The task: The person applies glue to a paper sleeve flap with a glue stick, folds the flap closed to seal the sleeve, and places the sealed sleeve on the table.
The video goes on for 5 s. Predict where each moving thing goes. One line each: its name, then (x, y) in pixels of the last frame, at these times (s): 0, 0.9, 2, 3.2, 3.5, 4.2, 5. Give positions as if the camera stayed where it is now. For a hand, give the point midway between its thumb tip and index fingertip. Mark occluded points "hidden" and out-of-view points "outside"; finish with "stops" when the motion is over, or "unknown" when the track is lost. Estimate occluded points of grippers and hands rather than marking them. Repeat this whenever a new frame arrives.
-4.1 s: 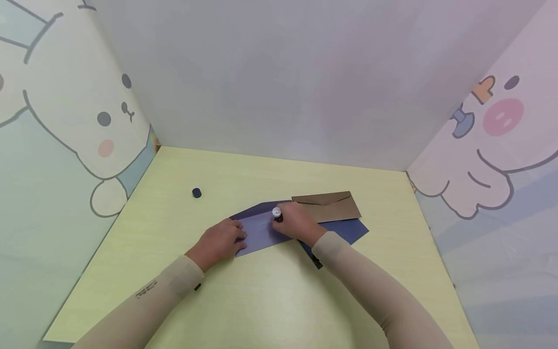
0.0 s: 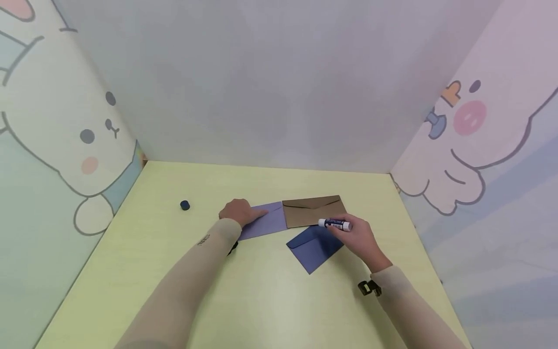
left hand: (255, 218) (239, 216) (254, 219) (236, 215) (249, 218) (243, 218) (238, 216)

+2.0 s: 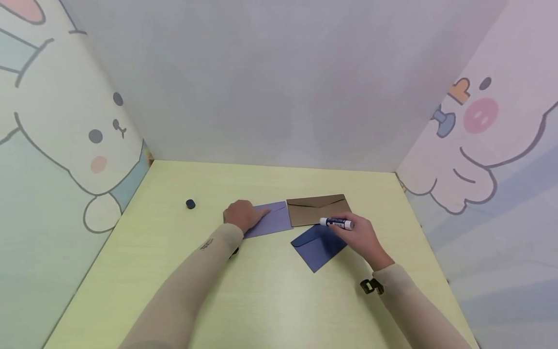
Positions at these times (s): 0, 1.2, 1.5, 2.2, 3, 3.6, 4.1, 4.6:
light purple paper envelope: (263, 220) (261, 221) (261, 221) (261, 221) (258, 224) (254, 225) (290, 227) (290, 226)
blue and white glue stick: (337, 223) (335, 223) (336, 224) (337, 223) (340, 225) (346, 225) (355, 231) (354, 229)
left hand: (259, 217) (241, 214) (254, 217) (248, 216) (243, 215) (239, 213) (273, 214) (274, 215)
right hand: (333, 225) (332, 225) (332, 226) (333, 226) (336, 227) (343, 227) (350, 232) (350, 231)

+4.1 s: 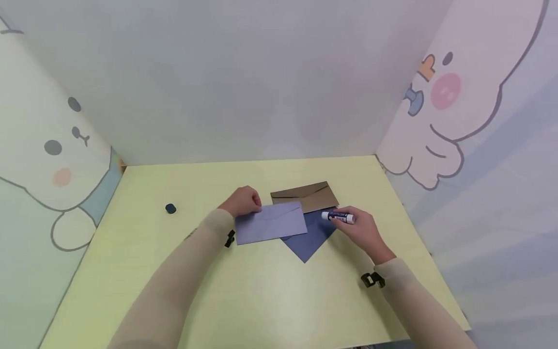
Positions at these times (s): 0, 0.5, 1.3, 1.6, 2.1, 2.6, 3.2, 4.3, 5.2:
blue and white glue stick: (338, 217) (337, 215) (326, 212) (324, 213) (287, 203) (277, 203) (274, 211) (272, 209) (275, 213)
left hand: (257, 209) (258, 210) (171, 205) (184, 199) (282, 221) (285, 223) (280, 228) (275, 231) (279, 233)
right hand: (333, 218) (334, 217) (322, 214) (320, 213) (286, 199) (276, 202) (271, 206) stops

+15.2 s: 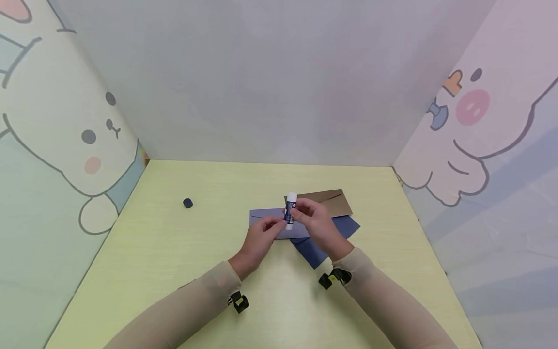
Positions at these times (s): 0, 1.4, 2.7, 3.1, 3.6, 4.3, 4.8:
left hand: (287, 227) (292, 234) (289, 231) (288, 236) stops

